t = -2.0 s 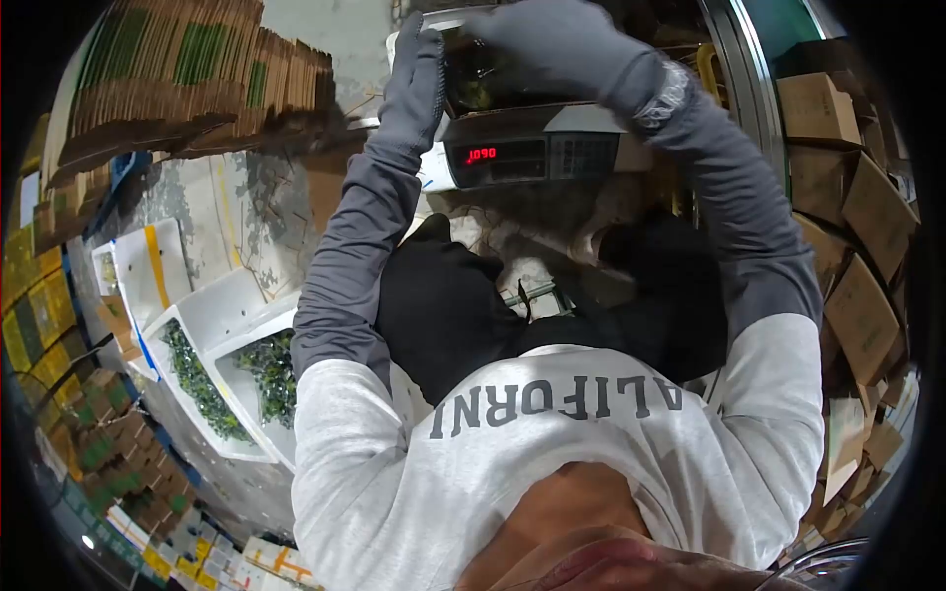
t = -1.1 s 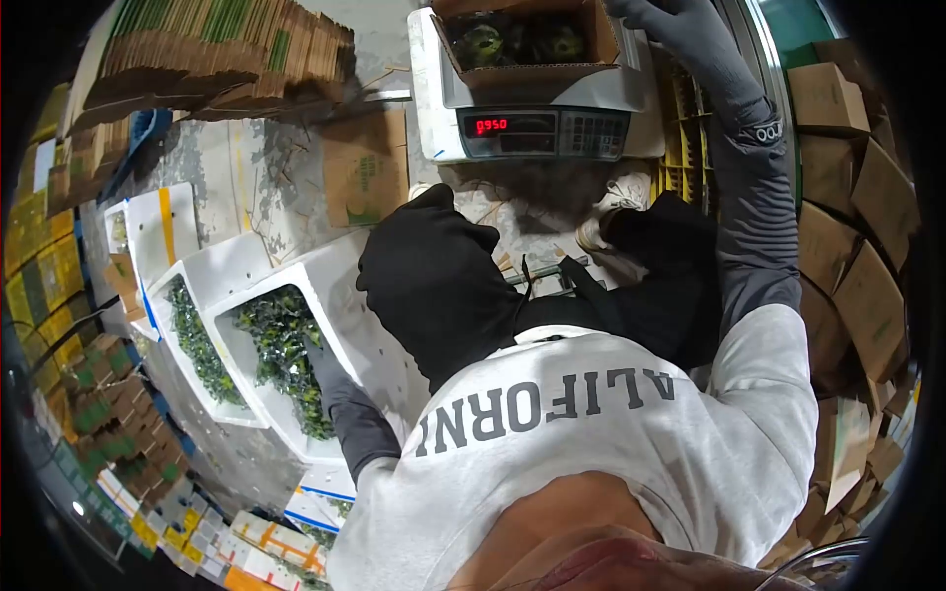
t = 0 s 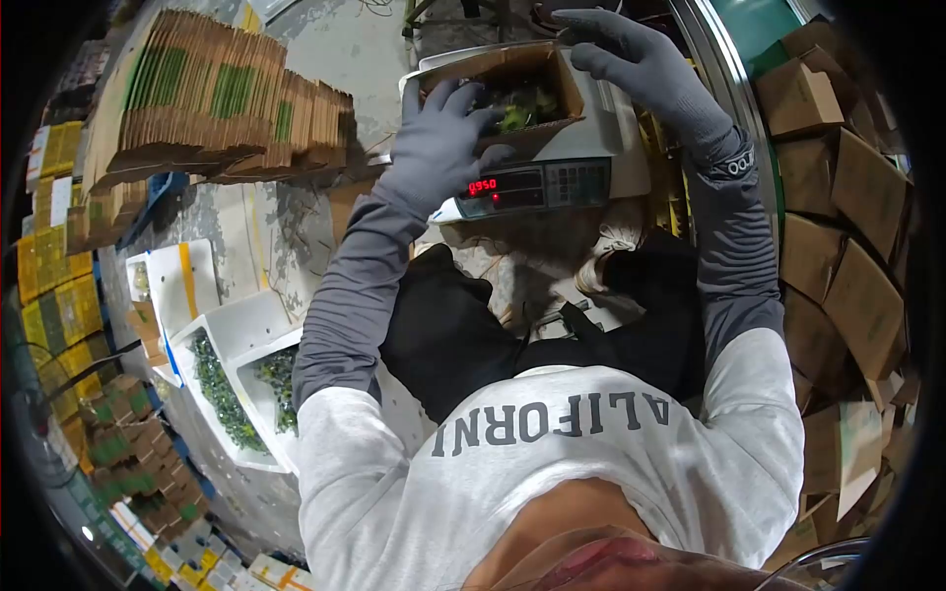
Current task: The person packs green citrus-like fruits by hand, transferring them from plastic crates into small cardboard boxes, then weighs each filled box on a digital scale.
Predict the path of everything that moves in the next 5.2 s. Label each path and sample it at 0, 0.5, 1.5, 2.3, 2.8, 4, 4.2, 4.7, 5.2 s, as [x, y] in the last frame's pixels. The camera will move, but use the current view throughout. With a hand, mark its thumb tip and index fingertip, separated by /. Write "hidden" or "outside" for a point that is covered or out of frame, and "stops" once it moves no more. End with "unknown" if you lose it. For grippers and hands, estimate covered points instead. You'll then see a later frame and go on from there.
plastic-wrapped green lime: [517, 112] [517, 112] [417, 94] hidden hidden hidden hidden hidden hidden
plastic-wrapped green lime: hidden hidden hidden hidden hidden hidden hidden [347, 450] [271, 423]
left hand: [500, 134]/[494, 89] [460, 91]/[467, 68] [416, 167]/[378, 109] [339, 450]/[320, 450] [316, 443]/[315, 445] [332, 467]/[337, 459] [333, 452]/[332, 451] [331, 453]/[331, 444] [258, 438]/[259, 421]
right hand: [578, 50]/[567, 16] [532, 72]/[516, 58] [435, 80]/[407, 63] [402, 131]/[402, 116] [330, 217]/[327, 205] [410, 217]/[387, 213] [375, 251]/[357, 244] [431, 181]/[427, 166] [427, 166]/[419, 149]

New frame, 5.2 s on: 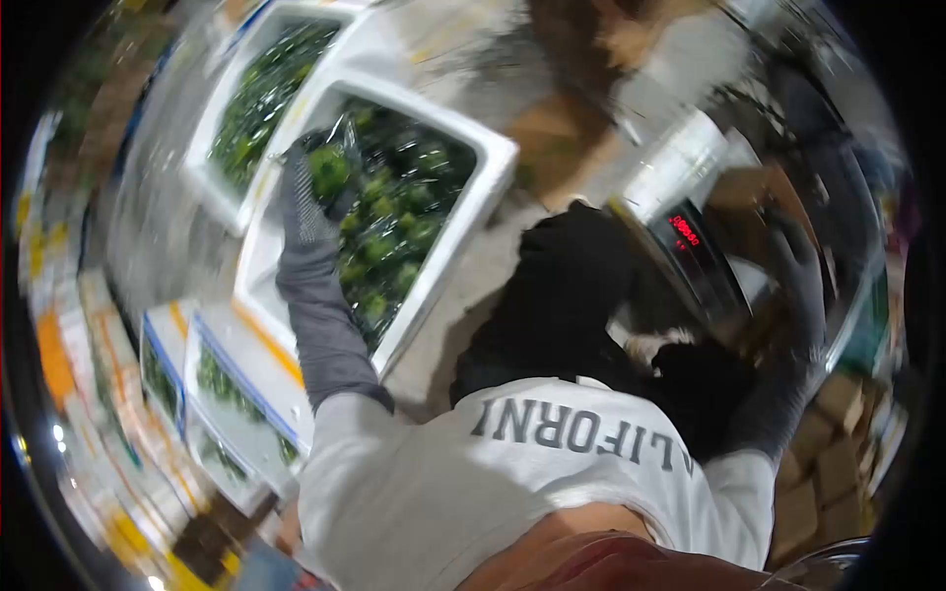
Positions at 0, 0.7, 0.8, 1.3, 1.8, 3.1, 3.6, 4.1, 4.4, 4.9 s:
plastic-wrapped green lime: [330, 167] [777, 238] [772, 240] [772, 240] [772, 240] [772, 240] hidden hidden hidden hidden
plastic-wrapped green lime: hidden hidden hidden [773, 210] hidden [800, 204] [800, 209] [651, 129] [292, 215] hidden
left hand: [311, 164]/[334, 150] [794, 234]/[801, 224] [803, 216]/[810, 204] [785, 190]/[790, 159] [772, 180]/[776, 162] [796, 232]/[817, 195] [799, 231]/[804, 200] [635, 79]/[653, 76] [311, 207]/[279, 202] [396, 175]/[359, 139]
right hand: [778, 233]/[772, 214] [815, 293]/[818, 277] [808, 299]/[810, 283] [815, 261]/[816, 252] [755, 206]/[758, 196] [805, 234]/[805, 228] [806, 246]/[809, 218] [679, 169]/[688, 86] [708, 165]/[714, 106] [769, 222]/[775, 181]

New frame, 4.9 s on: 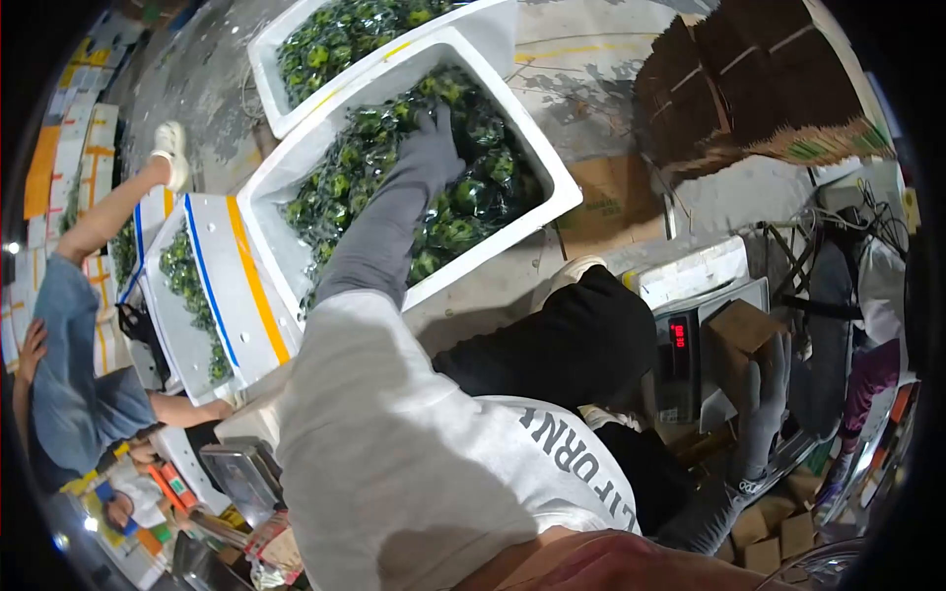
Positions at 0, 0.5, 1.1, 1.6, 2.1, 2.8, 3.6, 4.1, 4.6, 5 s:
small brown cardboard box: [743, 358] [743, 358] [743, 358] [743, 358] [743, 358] [749, 356] [754, 365] [756, 368] [743, 347] [759, 376]
plastic-wrapped green lime: hidden hidden [470, 144] [796, 398] [766, 369] hidden hidden hidden hidden hidden
left hand: [457, 160]/[441, 108] [370, 211]/[357, 196] [492, 158]/[474, 130] [786, 391]/[817, 395] [771, 346]/[796, 329] [754, 335]/[774, 303] [758, 335]/[780, 313] [758, 340]/[780, 318] [749, 326]/[750, 318] [772, 345]/[759, 353]
right hand: [759, 364]/[779, 333] [755, 378]/[770, 353] [767, 430]/[785, 414] [768, 460]/[787, 445] [745, 466]/[763, 448] [754, 336]/[759, 343] [754, 352]/[762, 341] [731, 382]/[732, 375] [735, 381]/[735, 376] [757, 410]/[749, 394]

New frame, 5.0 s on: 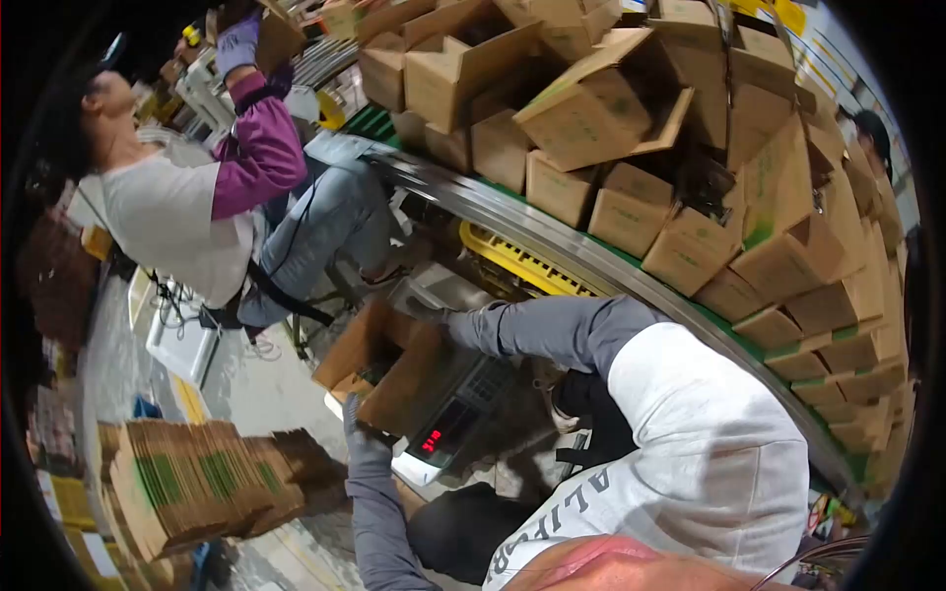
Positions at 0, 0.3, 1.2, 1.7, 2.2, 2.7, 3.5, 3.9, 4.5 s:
small brown cardboard box: [384, 366] [373, 249] [526, 47] [509, 62] hidden hidden hidden hidden hidden
small brown cardboard box with green print: [377, 521] [377, 521] [377, 521] [377, 521] [377, 521] [387, 511] [299, 526] [338, 428] [347, 404]
left hand: [349, 392]/[370, 379] [341, 328]/[351, 286] [451, 37]/[459, 48] [483, 98]/[469, 114] [355, 497]/[360, 497] [379, 521]/[374, 532] [292, 507]/[285, 492] [323, 389]/[332, 381] [305, 377]/[279, 355]
right hand: [412, 317]/[411, 328] [506, 188]/[472, 185] [596, 267]/[590, 245] [575, 276]/[566, 247] [479, 416]/[463, 403] [433, 504]/[430, 493] [373, 472]/[362, 429] [344, 424]/[352, 395] [346, 367]/[341, 349]

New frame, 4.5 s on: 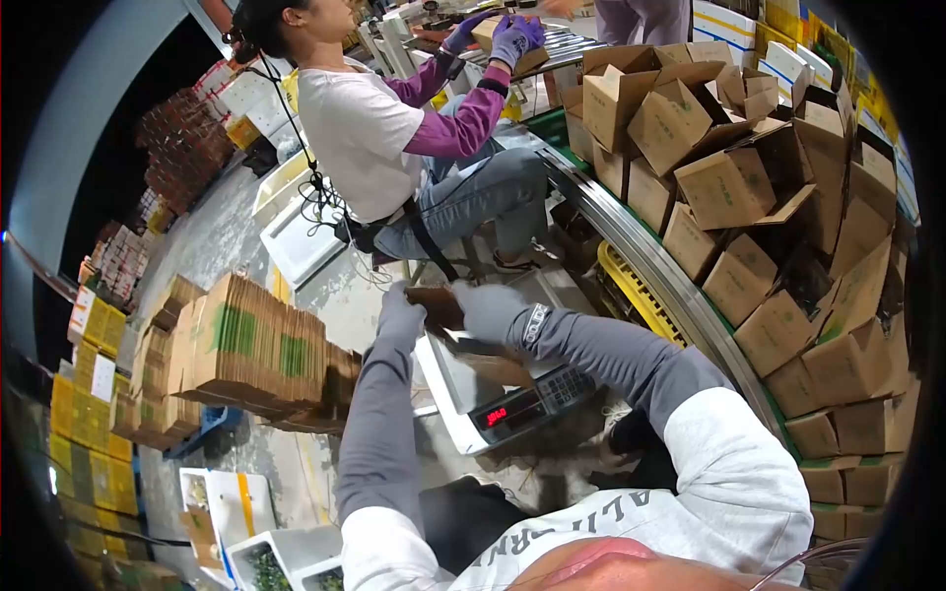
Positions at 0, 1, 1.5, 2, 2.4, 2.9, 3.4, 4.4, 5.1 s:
small brown cardboard box with green print: [466, 332] [490, 358] [473, 355] [364, 460] [321, 579] outside outside outside [356, 477]
handful of plastic-wrapped green limes: hidden hidden hidden hidden outside hidden hidden hidden [384, 478]
left hand: [423, 308]/[408, 282] [459, 297]/[444, 281] [392, 469]/[356, 458] [366, 565]/[329, 573] outside outside outside outside outside
right hand: [468, 311]/[469, 296] [462, 311]/[470, 272] [447, 350]/[452, 294] [353, 441]/[348, 403] [301, 548]/[302, 527] outside [347, 581]/[354, 576] [344, 571]/[350, 572] [396, 502]/[393, 484]

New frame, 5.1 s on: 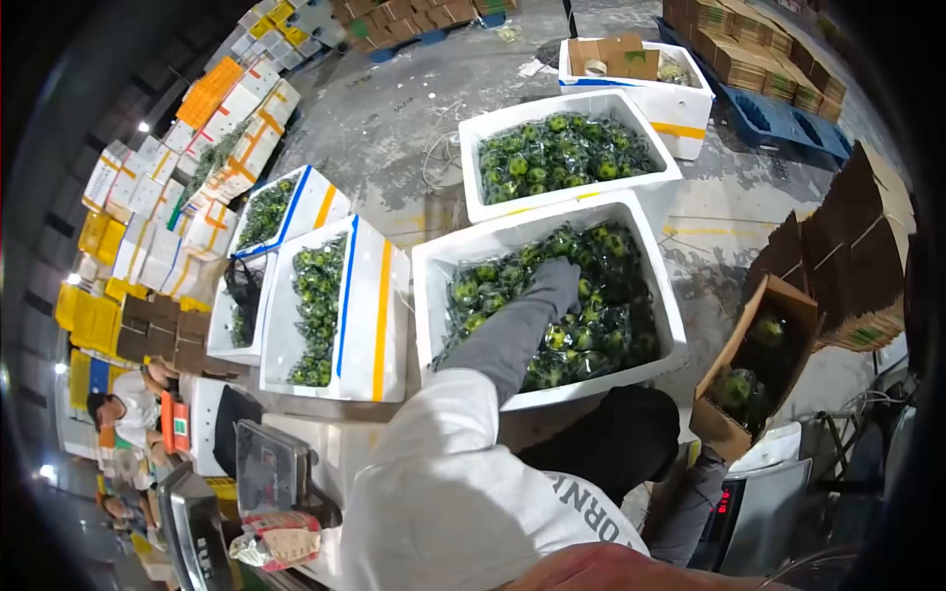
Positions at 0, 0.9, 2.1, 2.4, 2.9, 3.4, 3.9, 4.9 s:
small brown cardboard box with green print: [757, 366] [746, 452] [773, 547] [769, 537] [768, 548] [760, 550] [769, 554] [790, 564]
handful of plastic-wrapped green limes: [739, 390] [731, 466] [783, 529] hidden hidden hidden hidden hidden
handful of plastic-wrapped green limes: hidden [588, 349] [784, 585] [772, 571] stops
left hand: [581, 305]/[570, 271] [564, 369]/[592, 323] [798, 514]/[821, 516] [796, 507]/[813, 504] [792, 524]/[816, 509] [780, 544]/[790, 559] [763, 557]/[771, 549] [746, 483]/[755, 483]
right hand: [714, 395]/[725, 388] [715, 463]/[712, 446] [729, 558]/[740, 541] [634, 532]/[634, 528] outside [758, 581]/[758, 575] [765, 587]/[763, 582] unknown

